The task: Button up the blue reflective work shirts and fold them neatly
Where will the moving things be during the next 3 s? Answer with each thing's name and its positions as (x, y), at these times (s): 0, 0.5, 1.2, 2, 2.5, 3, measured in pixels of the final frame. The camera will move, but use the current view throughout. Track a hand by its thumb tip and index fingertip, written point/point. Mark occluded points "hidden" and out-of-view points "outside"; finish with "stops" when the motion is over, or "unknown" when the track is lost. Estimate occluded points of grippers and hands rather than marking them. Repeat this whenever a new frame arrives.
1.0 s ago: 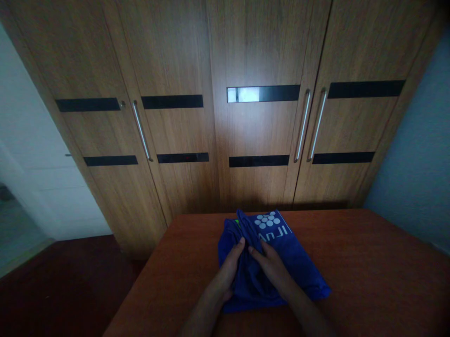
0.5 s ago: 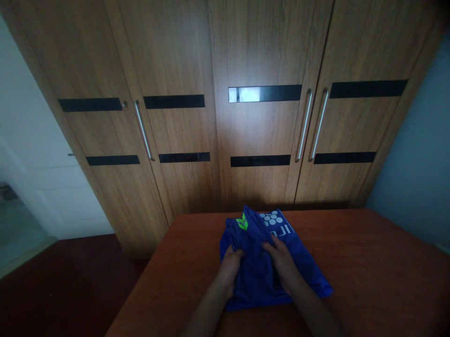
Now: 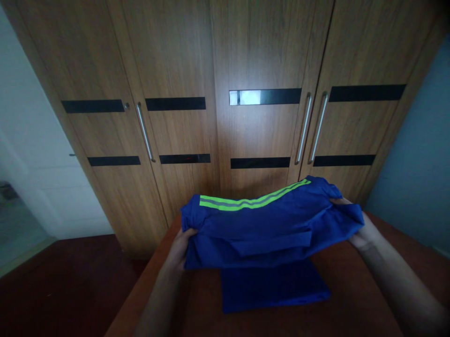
blue work shirt with green reflective stripe: (264, 227) (259, 260) (260, 264) (265, 272) (266, 272) (270, 254)
left hand: (201, 231)/(201, 219) (192, 242)/(194, 231) (248, 271)/(250, 248) (226, 292)/(250, 259) (220, 238)/(225, 232) (232, 203)/(228, 190)
right hand: (328, 203)/(321, 193) (330, 243)/(328, 235) (276, 255)/(273, 238) (325, 298)/(300, 273) (319, 253)/(310, 246) (288, 204)/(285, 185)

